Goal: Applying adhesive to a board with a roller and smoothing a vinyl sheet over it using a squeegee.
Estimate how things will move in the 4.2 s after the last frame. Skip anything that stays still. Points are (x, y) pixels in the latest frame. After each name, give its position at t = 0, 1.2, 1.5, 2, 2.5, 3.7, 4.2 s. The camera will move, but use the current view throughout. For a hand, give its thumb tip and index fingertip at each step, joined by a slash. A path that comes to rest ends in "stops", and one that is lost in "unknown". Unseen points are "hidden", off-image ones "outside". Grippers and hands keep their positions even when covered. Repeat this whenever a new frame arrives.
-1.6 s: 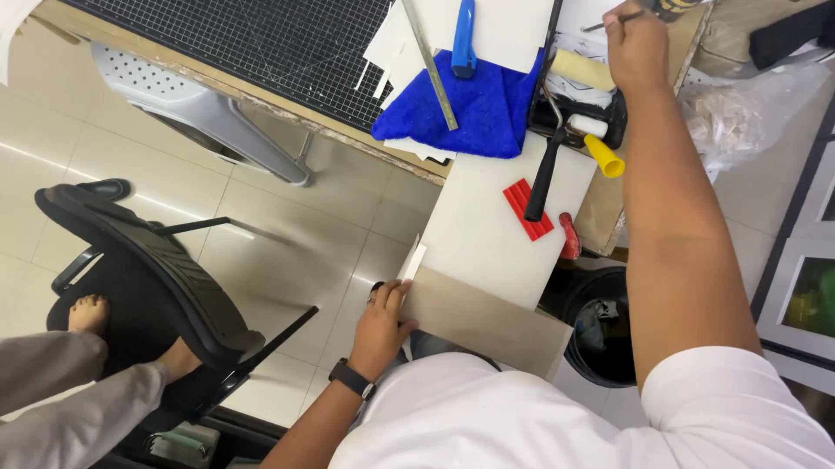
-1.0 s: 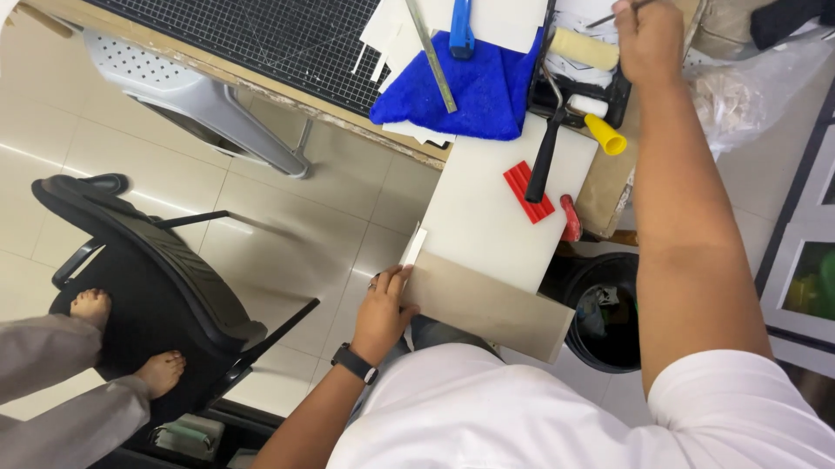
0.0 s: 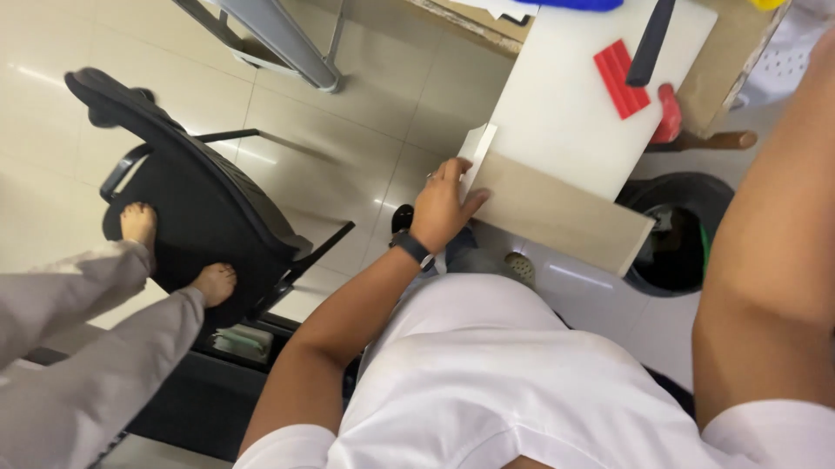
thin glue brush: hidden (490, 213) (489, 210) (472, 253) (466, 251) (482, 231) hidden
left hand: (481, 195)/(467, 167) (456, 185)/(461, 176) stops

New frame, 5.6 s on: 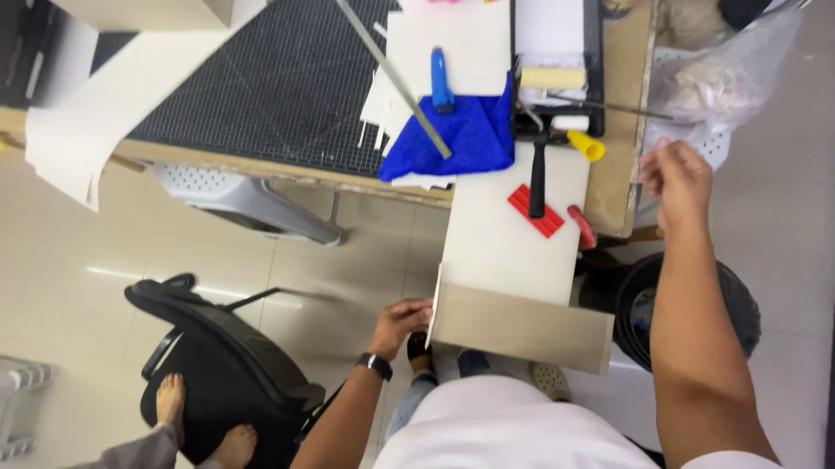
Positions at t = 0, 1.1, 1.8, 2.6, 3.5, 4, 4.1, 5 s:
red ribbed squeegee: (535, 211) (457, 282) (435, 284) (422, 331) (431, 281) (432, 282) (433, 281) (431, 334)
left hand: (429, 314)/(431, 305) (429, 313)/(427, 315) (435, 313)/(433, 311) (419, 321)/(432, 309) (416, 319)/(433, 305) (414, 323)/(432, 305) (415, 324)/(433, 305) (423, 317)/(436, 300)
right hand: (649, 152)/(642, 169) (469, 292)/(460, 267) (444, 299)/(431, 282) (437, 337)/(420, 326) (448, 286)/(429, 271) (451, 287)/(429, 273) (452, 285)/(431, 273) (447, 344)/(436, 331)

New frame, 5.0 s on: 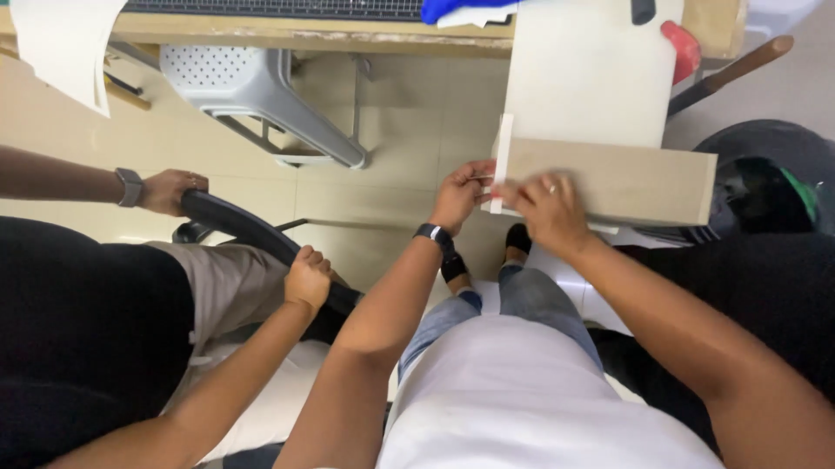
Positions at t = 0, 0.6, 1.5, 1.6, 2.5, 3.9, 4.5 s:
red ribbed squeegee: (497, 194) (503, 200) (507, 141) (506, 131) (508, 155) (562, 75) (567, 82)
left hand: (481, 187)/(495, 166) (478, 189)/(494, 168) (476, 193)/(494, 172) (476, 193)/(494, 171) (479, 192)/(495, 170) (497, 175)/(488, 174) (491, 141)/(480, 150)
right hand: (517, 202)/(503, 189) (524, 207)/(505, 195) (525, 150)/(503, 133) (525, 140)/(502, 122) (523, 171)/(505, 149) (576, 99)/(569, 59) (574, 99)/(575, 67)

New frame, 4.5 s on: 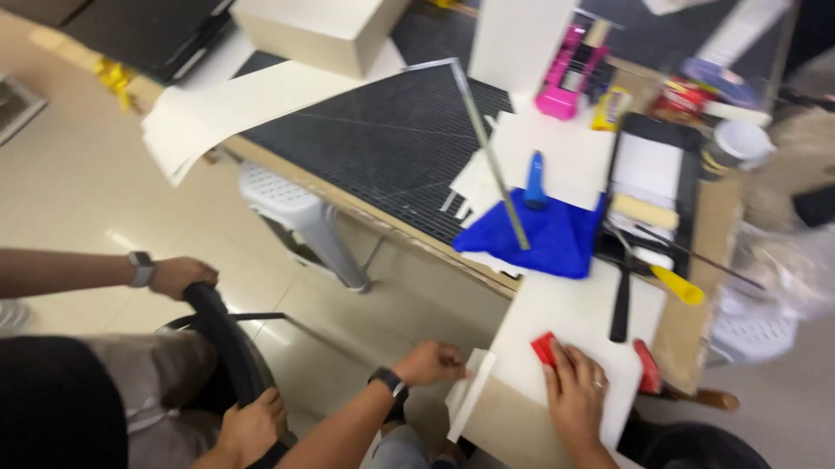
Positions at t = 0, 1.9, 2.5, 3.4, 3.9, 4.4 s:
red ribbed squeegee: (545, 349) (569, 393) (566, 383) stops
black-handled roller: (626, 264) (626, 264) (626, 264) (649, 263) (694, 244) (668, 207)
white vinyl sheet: (248, 102) (218, 73) (440, 104) (470, 186) (454, 174) (485, 167)
left hand: (468, 367)/(457, 367) (176, 75)/(126, 16) (431, 13)/outside (483, 249)/(457, 247) (469, 219)/(457, 215) (466, 236)/(481, 257)
right hand: (547, 367)/(554, 342) (588, 420)/(599, 406) (763, 277)/(769, 272) (648, 291)/(659, 270) (710, 273)/(716, 253) (680, 236)/(669, 221)

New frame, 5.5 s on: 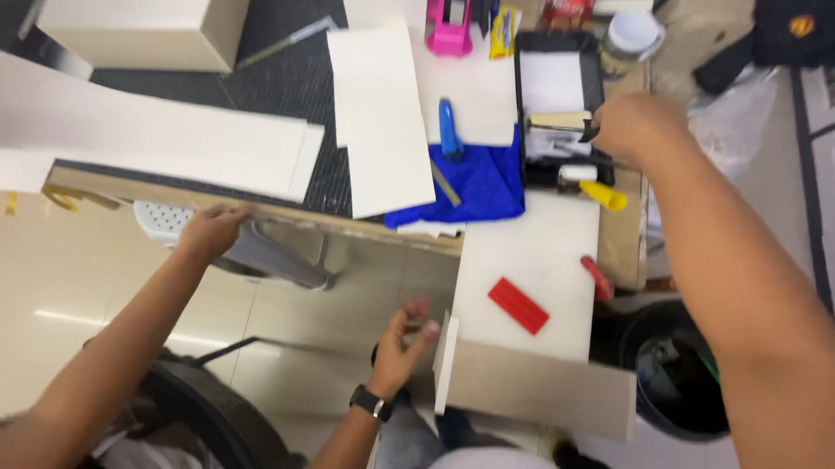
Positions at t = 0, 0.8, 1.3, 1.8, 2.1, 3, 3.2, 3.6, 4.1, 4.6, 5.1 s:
black-handled roller: (582, 128) (579, 115) (591, 131) (583, 114) (587, 112) (631, 424) (592, 443) (586, 453) (685, 462) outside outside
left hand: (433, 328)/(423, 303) (473, 409)/(440, 362) (468, 400)/(436, 356) (461, 405)/(434, 355) (473, 404)/(436, 356) (473, 415)/(440, 359) (472, 416)/(437, 355) (470, 413)/(434, 356) (474, 416)/(436, 358) stops
right hand: (605, 130)/(604, 135) (607, 127)/(605, 124) (614, 137)/(609, 141) (606, 128)/(598, 132) (606, 132)/(598, 133) outside/(688, 438) outside/(636, 450) outside/(612, 449) outside/(715, 456) outside outside

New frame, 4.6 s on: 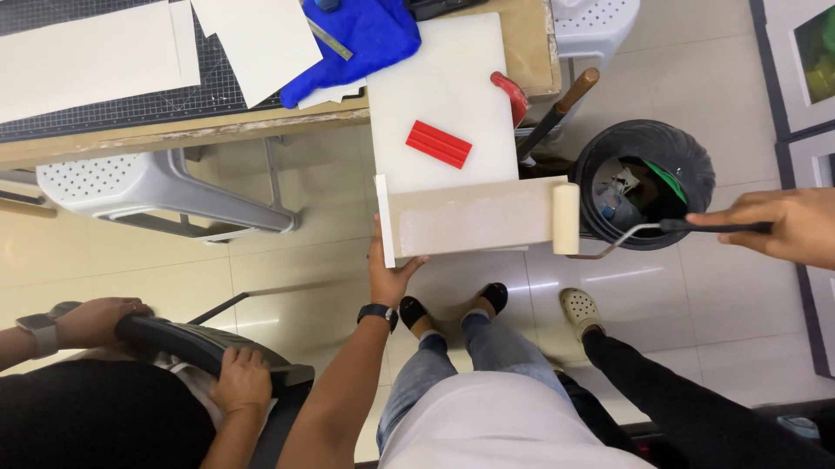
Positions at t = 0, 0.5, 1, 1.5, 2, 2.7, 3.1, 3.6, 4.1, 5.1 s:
black-handled roller: (652, 227) (667, 246) (593, 236) (564, 250) (510, 295) (478, 231) (467, 228) (460, 231) (487, 227) (508, 207)
right hand: (714, 238)/(678, 213) (728, 280)/(706, 246) (613, 297)/(618, 264) (581, 315)/(582, 284) (540, 362)/(537, 317) (539, 242)/(504, 229) (521, 232)/(489, 224) (525, 235)/(492, 225) (556, 236)/(519, 227) (577, 205)/(542, 197)

